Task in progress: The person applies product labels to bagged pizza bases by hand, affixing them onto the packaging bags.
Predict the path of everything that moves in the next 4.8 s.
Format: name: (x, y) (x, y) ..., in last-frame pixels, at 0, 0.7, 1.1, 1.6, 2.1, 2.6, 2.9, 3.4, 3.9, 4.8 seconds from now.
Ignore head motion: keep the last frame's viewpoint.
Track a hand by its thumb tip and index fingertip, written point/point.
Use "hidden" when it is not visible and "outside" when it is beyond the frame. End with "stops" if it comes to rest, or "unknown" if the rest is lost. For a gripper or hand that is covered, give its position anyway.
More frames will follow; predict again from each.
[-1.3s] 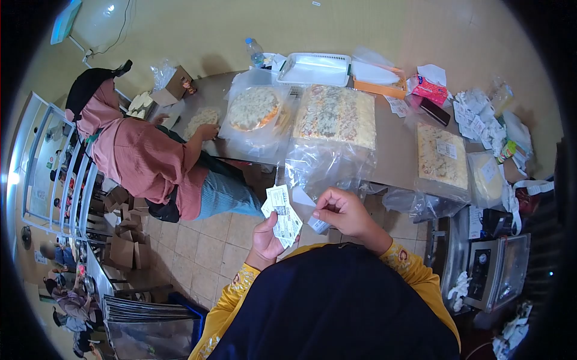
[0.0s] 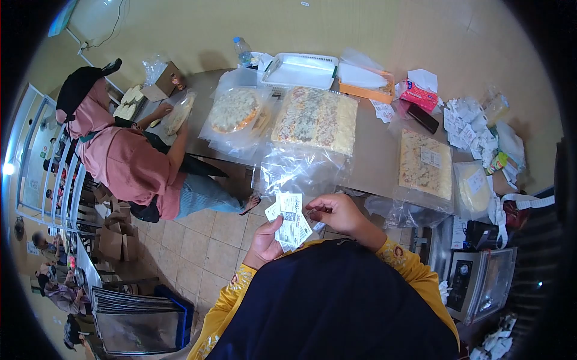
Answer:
stack of white printed labels: (289, 220) (271, 222) (247, 213) (242, 215) (246, 222) (230, 223) (230, 224) (254, 223) (246, 228) (258, 215)
single white product label: (318, 226) (281, 233) (258, 236) (255, 237) hidden hidden hidden hidden (313, 232) (299, 228)
left hand: (276, 215)/(294, 207) (261, 220)/(274, 210) (257, 228)/(260, 210) (256, 233)/(256, 212) (253, 233)/(256, 218) (235, 233)/(235, 218) (234, 235)/(236, 216) (250, 233)/(255, 216) (242, 226)/(251, 220) (254, 210)/(265, 206)
right hand: (311, 215)/(308, 208) (295, 220)/(291, 212) (252, 214)/(253, 211) (241, 216)/(243, 215) (237, 211)/(244, 202) (231, 210)/(233, 204) (235, 209)/(239, 206) (266, 211)/(267, 209) (310, 214)/(308, 214) (300, 196)/(296, 199)

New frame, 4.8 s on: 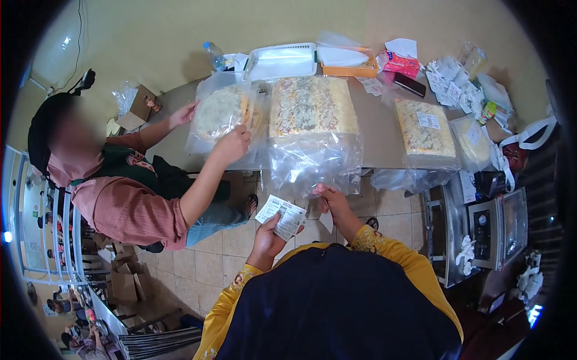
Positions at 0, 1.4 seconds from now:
stack of white printed labels: (281, 217) (291, 182)
left hand: (276, 214)/(286, 206) (283, 178)/(289, 170)

